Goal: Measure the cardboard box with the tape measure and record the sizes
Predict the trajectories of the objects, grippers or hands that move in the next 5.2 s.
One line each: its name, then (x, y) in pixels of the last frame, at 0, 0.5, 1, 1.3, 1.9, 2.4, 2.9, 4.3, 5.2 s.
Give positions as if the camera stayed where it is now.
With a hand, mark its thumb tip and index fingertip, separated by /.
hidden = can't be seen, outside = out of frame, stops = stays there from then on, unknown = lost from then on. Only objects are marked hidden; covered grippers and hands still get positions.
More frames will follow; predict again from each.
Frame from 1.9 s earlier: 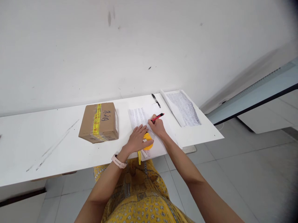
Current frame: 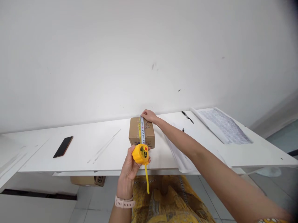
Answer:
yellow tape measure: (141, 154) (141, 158) (135, 173) (112, 140) (121, 134) (121, 135) (134, 177) (137, 151) (141, 154)
left hand: (136, 143)/(144, 146) (136, 147)/(145, 149) (134, 164)/(141, 157) (116, 133)/(119, 131) (123, 126)/(127, 128) (124, 127)/(128, 129) (136, 178)/(146, 163) (139, 143)/(141, 139) (143, 147)/(143, 143)
right hand: (141, 115)/(143, 116) (141, 117)/(142, 120) (153, 112)/(148, 115) (157, 135)/(157, 135) (151, 134)/(153, 132) (150, 133)/(152, 134) (158, 148)/(161, 149) (145, 119)/(143, 122) (145, 116)/(136, 116)

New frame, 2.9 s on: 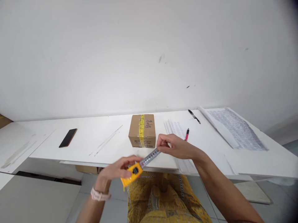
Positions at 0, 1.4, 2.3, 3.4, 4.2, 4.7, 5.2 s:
yellow tape measure: (132, 174) (138, 149) (141, 152) (130, 185) (154, 147) (131, 125) (135, 127)
red and black pen: (187, 135) (187, 135) (187, 135) (187, 135) (187, 135) (191, 132) (208, 128)
left hand: (132, 177)/(144, 162) (139, 142)/(141, 138) (143, 146)/(143, 141) (135, 178)/(136, 168) (169, 151)/(165, 126) (159, 131)/(157, 121) (188, 150)/(190, 149)
right hand: (159, 148)/(161, 149) (147, 117)/(145, 120) (148, 113)/(138, 113) (151, 147)/(143, 142) (210, 150)/(203, 144) (190, 132)/(186, 129) (210, 121)/(200, 125)

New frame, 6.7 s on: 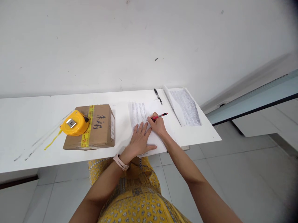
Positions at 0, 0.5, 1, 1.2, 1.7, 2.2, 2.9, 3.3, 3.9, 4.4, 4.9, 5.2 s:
yellow tape measure: (75, 123) (75, 123) (75, 123) (75, 123) (75, 123) (75, 123) (75, 123) (75, 128) (90, 188) (67, 202) (78, 204) (58, 207)
red and black pen: (158, 116) (158, 116) (159, 116) (159, 116) (159, 116) (159, 116) (162, 118) (143, 133) stops
right hand: (149, 118)/(152, 121) (149, 118)/(152, 121) (149, 118)/(152, 121) (150, 118)/(153, 121) (149, 118)/(153, 121) (150, 118)/(154, 121) (154, 115)/(155, 117) (155, 118)/(152, 111) (89, 187)/(93, 176) (79, 102)/(92, 106) (83, 111)/(97, 113) (88, 101)/(99, 106)

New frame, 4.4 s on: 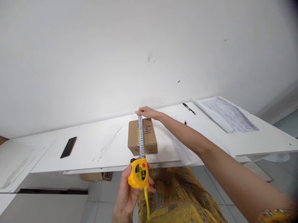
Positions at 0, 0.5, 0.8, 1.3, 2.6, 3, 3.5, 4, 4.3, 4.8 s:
yellow tape measure: (139, 173) (145, 181) (133, 179) (109, 141) (128, 187) (128, 161) (143, 155) (148, 152) (149, 151) (152, 159)
cardboard box with yellow tape: (142, 137) (142, 137) (142, 137) (142, 137) (142, 137) (144, 136) (147, 133) (148, 133) (147, 133) (148, 130)
left hand: (132, 164)/(144, 161) (139, 169)/(147, 166) (130, 170)/(138, 162) (109, 134)/(118, 134) (124, 191)/(132, 167) (128, 159)/(129, 149) (142, 154)/(143, 141) (147, 145)/(150, 140) (148, 145)/(150, 139) (153, 156)/(151, 147)
right hand: (135, 114)/(141, 116) (137, 120)/(144, 121) (140, 113)/(146, 116) (155, 133)/(159, 138) (159, 144)/(154, 139) (153, 144)/(152, 131) (154, 117)/(150, 118) (155, 119)/(146, 116) (157, 120)/(143, 117) (156, 117)/(144, 115)

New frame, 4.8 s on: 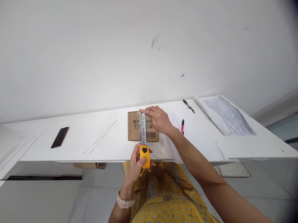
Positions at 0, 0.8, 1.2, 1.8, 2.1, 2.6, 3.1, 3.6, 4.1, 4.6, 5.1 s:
yellow tape measure: (145, 157) (118, 174) (154, 185) (130, 120) (132, 114) stops
cardboard box with yellow tape: (143, 126) (133, 125) stops
red and black pen: (183, 127) (183, 127) (183, 127) (183, 127) (186, 122) (202, 117) (199, 121) stops
left hand: (146, 156)/(145, 146) (116, 185)/(118, 158) (159, 195)/(158, 167) (142, 124)/(131, 110) (140, 115)/(133, 105) (196, 151)/(195, 138) (185, 140)/(186, 136) (191, 146)/(186, 132) stops
right hand: (153, 114)/(140, 111) (139, 134)/(130, 131) (183, 137)/(173, 134) (187, 118)/(190, 117) (187, 119)/(182, 118) (198, 110)/(190, 115) (183, 120)/(186, 122) (185, 123)/(191, 126) stops

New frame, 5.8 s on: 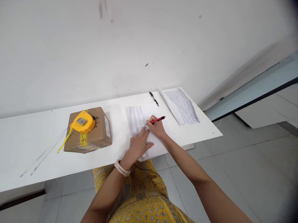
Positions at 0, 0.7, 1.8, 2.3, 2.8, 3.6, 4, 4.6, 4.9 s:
yellow tape measure: (83, 122) (83, 122) (83, 122) (81, 123) (107, 159) (91, 181) (95, 183) (69, 201) (33, 148)
red and black pen: (157, 120) (157, 120) (158, 120) (140, 128) stops
left hand: (152, 143)/(150, 130) (152, 143)/(150, 131) (152, 143)/(149, 130) (104, 134)/(97, 124) (82, 189)/(90, 150) (62, 206)/(86, 181) (70, 200)/(91, 180) outside/(63, 186) outside/(27, 144)
right hand: (148, 122)/(153, 124) (148, 122)/(153, 124) (149, 121)/(154, 124) (156, 121)/(150, 116) (122, 140)/(109, 144) (78, 110)/(86, 112) (82, 114)/(88, 117) (82, 104)/(95, 108) (101, 143)/(111, 145)

